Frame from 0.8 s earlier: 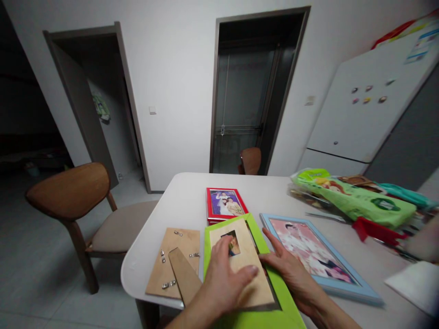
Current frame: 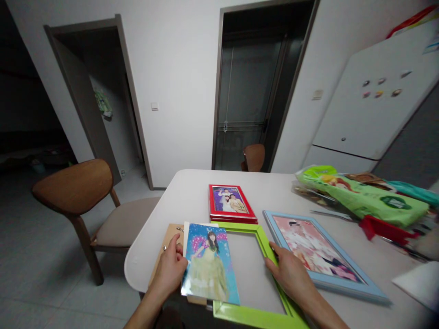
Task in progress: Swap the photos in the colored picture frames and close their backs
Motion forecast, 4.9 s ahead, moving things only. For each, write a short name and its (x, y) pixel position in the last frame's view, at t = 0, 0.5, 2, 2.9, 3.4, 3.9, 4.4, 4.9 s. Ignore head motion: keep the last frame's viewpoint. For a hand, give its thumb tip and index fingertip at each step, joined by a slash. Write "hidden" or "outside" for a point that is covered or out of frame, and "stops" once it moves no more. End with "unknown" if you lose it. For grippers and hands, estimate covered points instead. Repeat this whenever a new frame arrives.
green picture frame: (252, 272) (250, 269) (250, 269) (248, 264) (258, 267) (258, 267) (258, 267) (244, 262)
brown backing board with stand: (173, 239) (173, 239) (173, 239) (173, 239) (181, 257) (226, 245) (259, 266) (241, 264)
photo of woman in yellow dress with paper insert: (209, 263) (210, 263) (258, 260) (247, 262) (254, 261) (254, 261) (254, 261) hidden
left hand: (184, 258)/(181, 235) (184, 259)/(184, 238) (229, 249)/(225, 234) (222, 296)/(229, 261) (170, 295)/(169, 259) (218, 286)/(224, 246) outside/(260, 274) (227, 328)/(236, 303)
right hand: (269, 257)/(266, 243) (243, 256)/(237, 250) (268, 247)/(258, 239) (260, 250)/(264, 249) (178, 301)/(181, 263) (264, 282)/(247, 255) (297, 292)/(276, 272) (266, 290)/(255, 274)

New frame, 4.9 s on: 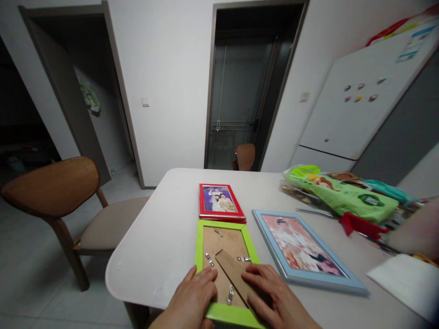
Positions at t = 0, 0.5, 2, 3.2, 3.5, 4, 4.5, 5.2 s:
green picture frame: (228, 267) (230, 266) (224, 269) (269, 251) (302, 237) (301, 241) (300, 244) (300, 244)
photo of woman in yellow dress with paper insert: hidden hidden hidden (260, 244) (300, 234) (300, 240) stops
larger red picture frame: (220, 200) (220, 200) (220, 200) (220, 200) (220, 200) (220, 200) (219, 202) (230, 263)
left hand: outside/(221, 306) outside/(219, 305) outside/(217, 304) (274, 297)/(258, 271) (293, 260)/(270, 227) (296, 269)/(281, 243) (216, 223)/(214, 225) (233, 315)/(244, 284)
right hand: (251, 292)/(241, 275) (249, 260)/(243, 262) (215, 251)/(209, 245) (253, 262)/(238, 256) (317, 235)/(311, 224) (326, 238)/(318, 229) (221, 221)/(217, 216) (252, 251)/(242, 232)

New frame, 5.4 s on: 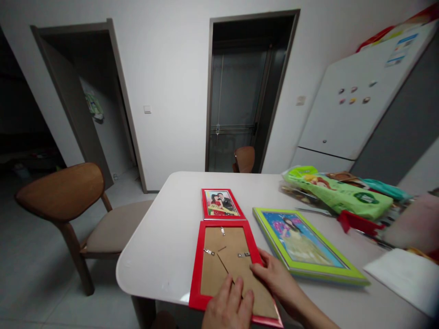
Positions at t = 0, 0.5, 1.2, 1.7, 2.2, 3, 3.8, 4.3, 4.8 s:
larger red picture frame: (230, 268) (228, 266) (223, 263) (221, 265) (223, 264) (222, 263) (233, 263) (232, 259) (240, 263)
brown backing board with stand: (228, 263) (222, 262) (222, 262) (222, 262) (222, 262) (222, 260) (174, 256) (170, 256) (170, 256)
purple wedding photo with paper insert: hidden hidden hidden hidden hidden hidden (231, 263) (228, 253) (205, 257)
left hand: (242, 305)/(250, 291) (238, 327)/(233, 280) (227, 327)/(216, 276) (230, 324)/(217, 279) (232, 327)/(218, 280) (215, 274)/(204, 246) (159, 249)/(156, 237) (261, 267)/(235, 228) (186, 239)/(178, 219)
right hand: (250, 264)/(240, 246) (249, 260)/(241, 247) (229, 292)/(221, 291) (209, 252)/(206, 256) (219, 233)/(218, 234) (235, 265)/(228, 254) (252, 253)/(251, 235) (246, 242)/(249, 220) (259, 249)/(256, 233)

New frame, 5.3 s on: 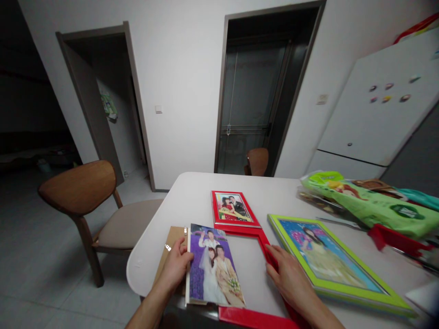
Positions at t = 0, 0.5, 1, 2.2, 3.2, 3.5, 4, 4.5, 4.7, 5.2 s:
larger red picture frame: (254, 274) (246, 272) (246, 272) (246, 272) (246, 272) (246, 272) (246, 272) (246, 272) (246, 272) (245, 268)
brown backing board with stand: (171, 251) (171, 251) (171, 251) (171, 251) (171, 251) (171, 251) (181, 260) (243, 267) stops
purple wedding photo with paper insert: (214, 266) (215, 250) (260, 271) (255, 270) (249, 271) (246, 271) (248, 272) hidden hidden hidden
left hand: (195, 254)/(190, 236) (204, 246)/(205, 237) unknown
right hand: (270, 262)/(264, 246) (241, 258)/(232, 251) (270, 245)/(259, 242) (263, 248)/(258, 246) (253, 251)/(257, 250) (244, 254)/(245, 243) (198, 286)/(190, 257) (270, 300)/(259, 278) (261, 293)/(255, 276) (261, 263)/(255, 263)

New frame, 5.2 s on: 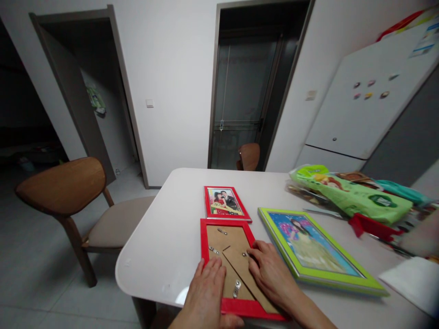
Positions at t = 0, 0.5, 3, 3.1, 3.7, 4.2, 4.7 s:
larger red picture frame: (233, 263) (231, 263) (321, 234) (319, 235) (310, 240) stops
purple wedding photo with paper insert: hidden hidden (318, 230) (318, 233) (309, 238) stops
smaller red picture frame: (225, 203) (225, 203) (225, 203) (225, 203) (226, 203) (227, 255) (216, 234)
photo of couple in red dress and dark suit: (224, 202) (224, 202) (224, 202) (224, 202) (225, 201) (226, 251) (210, 231)
left hand: outside/(227, 269) outside/(226, 276) (307, 260)/(288, 234) (308, 267)/(299, 237) (242, 231)/(236, 212) (247, 315)/(241, 286) (221, 266)/(211, 236)
right hand: (250, 256)/(245, 256) (244, 307)/(230, 299) (337, 225)/(332, 227) (336, 228)/(332, 230) (308, 231)/(298, 222) (255, 261)/(251, 242) (241, 260)/(238, 238)

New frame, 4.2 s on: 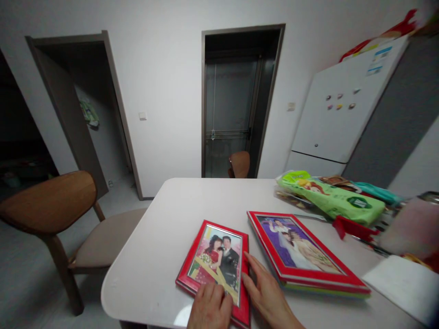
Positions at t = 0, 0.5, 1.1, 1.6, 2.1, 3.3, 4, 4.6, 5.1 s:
smaller red picture frame: (217, 267) (201, 246) (203, 263) (205, 267) (209, 267) (207, 268) (208, 275) (216, 268) (219, 268)
small brown backing board with stand: hidden hidden (201, 265) (201, 265) (201, 265) (201, 265) (179, 260) (146, 274) (140, 276)
photo of couple in red dress and dark suit: (217, 263) (196, 244) hidden hidden hidden hidden (212, 242) (212, 242) (191, 241)
left hand: outside/(230, 299) (204, 279)/(194, 248) (177, 295)/(175, 275) (197, 309)/(194, 279) (196, 320)/(194, 283) (197, 321)/(196, 286) (169, 260)/(166, 244) (149, 266)/(146, 248) (189, 263)/(193, 243)
right hand: (244, 271)/(241, 252) (228, 271)/(225, 249) (213, 289)/(206, 283) (201, 289)/(196, 292) (224, 254)/(218, 258) (202, 240)/(203, 232) (196, 260)/(195, 247) (233, 254)/(232, 237) (229, 250)/(234, 234)

